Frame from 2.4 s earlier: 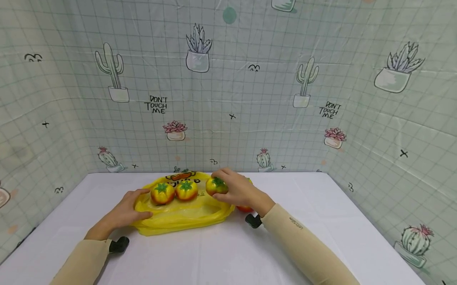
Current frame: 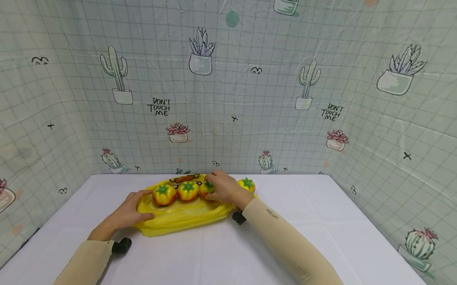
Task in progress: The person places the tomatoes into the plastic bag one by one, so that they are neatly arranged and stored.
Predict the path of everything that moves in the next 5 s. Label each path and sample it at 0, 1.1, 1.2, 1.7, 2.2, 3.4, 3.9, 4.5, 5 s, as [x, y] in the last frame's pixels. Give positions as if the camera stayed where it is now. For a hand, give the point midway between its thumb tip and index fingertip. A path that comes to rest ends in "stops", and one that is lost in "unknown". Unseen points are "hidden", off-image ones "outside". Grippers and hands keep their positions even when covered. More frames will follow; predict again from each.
right hand: [207, 188] [209, 189] [208, 189] [212, 187] [227, 188] [245, 202] stops

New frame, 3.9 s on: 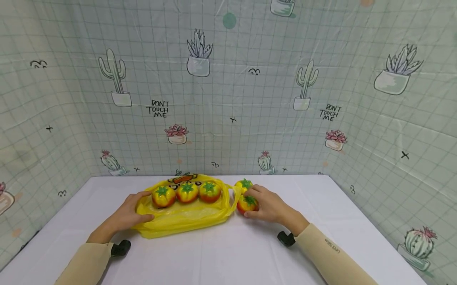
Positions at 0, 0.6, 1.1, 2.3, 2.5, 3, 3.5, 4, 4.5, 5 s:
mostly red toy tomato: [248, 204] [248, 205] [248, 205] [251, 200] [251, 200] [246, 202] [241, 204] [235, 205] [222, 203] [210, 202]
right hand: [245, 205] [245, 205] [245, 205] [249, 200] [249, 200] [244, 203] [240, 204] [234, 205] [221, 203] [209, 202]

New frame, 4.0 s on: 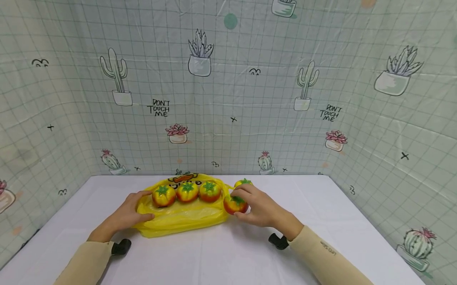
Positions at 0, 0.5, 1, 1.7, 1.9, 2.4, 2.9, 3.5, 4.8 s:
mostly red toy tomato: [236, 204] [223, 203] [210, 202] [199, 202] [195, 203] [184, 202] [178, 204] [175, 207] [174, 208]
right hand: [234, 204] [221, 202] [210, 201] [198, 201] [195, 202] [183, 202] [177, 203] stops

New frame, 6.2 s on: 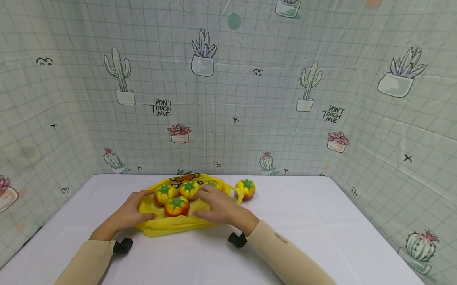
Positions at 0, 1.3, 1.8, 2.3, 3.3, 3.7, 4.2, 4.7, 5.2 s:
mostly yellow toy tomato: [246, 189] [246, 189] [246, 189] [246, 188] [246, 189] [248, 185] [248, 177] [233, 180] [222, 188]
right hand: [196, 205] [229, 187] [240, 181] [245, 185] [245, 187] [247, 185] [247, 177] [234, 181] [223, 188]

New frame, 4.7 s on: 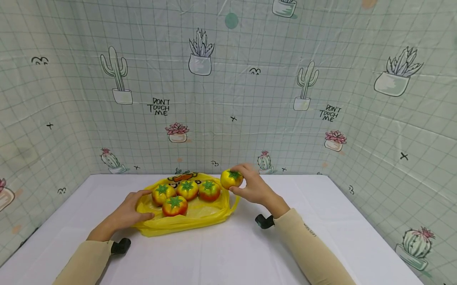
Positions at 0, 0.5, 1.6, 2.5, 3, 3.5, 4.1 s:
mostly yellow toy tomato: [231, 179] [220, 187] [203, 199] [201, 204] stops
right hand: [232, 180] [221, 188] [202, 198] [201, 202] [201, 204] [201, 204] [202, 201]

